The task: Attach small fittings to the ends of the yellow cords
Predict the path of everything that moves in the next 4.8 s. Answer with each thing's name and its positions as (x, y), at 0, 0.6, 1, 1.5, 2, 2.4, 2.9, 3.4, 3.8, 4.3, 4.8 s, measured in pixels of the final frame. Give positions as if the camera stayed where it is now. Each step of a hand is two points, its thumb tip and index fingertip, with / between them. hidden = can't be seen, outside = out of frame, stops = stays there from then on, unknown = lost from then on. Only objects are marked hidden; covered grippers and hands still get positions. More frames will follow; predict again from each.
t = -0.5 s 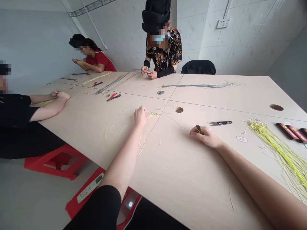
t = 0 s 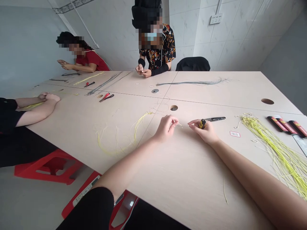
black and yellow lighter: (202, 124) (198, 128) (197, 128) (197, 127) (197, 127) (197, 125) (194, 127) (191, 128) stops
small metal fitting: (180, 125) (185, 129) stops
left hand: (176, 122)/(177, 123) (183, 128)/(183, 129) (182, 128)/(183, 129) (185, 132)/(183, 132) (185, 132)/(182, 135) (185, 132)/(181, 135) (184, 129)/(180, 133) (187, 131)/(182, 136) stops
right hand: (189, 126)/(188, 127) (189, 133)/(186, 133) (187, 132)/(189, 135) (188, 131)/(192, 133) (188, 131)/(191, 133) (188, 129)/(188, 130) (190, 123)/(196, 131) (189, 130)/(197, 133) stops

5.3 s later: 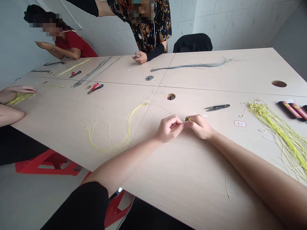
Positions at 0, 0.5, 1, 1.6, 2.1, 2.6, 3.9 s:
black and yellow lighter: (189, 119) (188, 120) (190, 119) (200, 118) (199, 117) (198, 118) (204, 111)
single yellow cord: (226, 175) (226, 175) (226, 175) (226, 175) (226, 174) (226, 175) (232, 158)
left hand: (186, 124)/(181, 129) (186, 124)/(181, 129) (185, 124)/(180, 129) (184, 124)/(179, 128) (185, 124)/(179, 129) (184, 124)/(180, 128) (174, 123)/(177, 125)
right hand: (186, 121)/(195, 125) (187, 122)/(195, 125) (187, 120)/(196, 125) (185, 119)/(184, 121) (186, 118)/(186, 121) (184, 120)/(185, 123) (192, 113)/(195, 117)

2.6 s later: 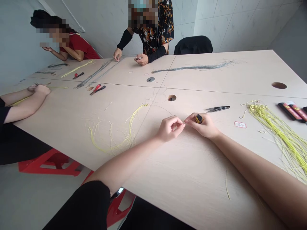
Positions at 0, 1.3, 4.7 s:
black and yellow lighter: (199, 119) (204, 112) (270, 103)
single yellow cord: (226, 175) (232, 159) (240, 154)
small metal fitting: (185, 123) (184, 123) (176, 136)
left hand: (185, 125)/(180, 129) (175, 124)/(178, 125) (177, 136)/(165, 135)
right hand: (185, 121)/(186, 124) (192, 114)/(195, 118) (256, 101)/(259, 104)

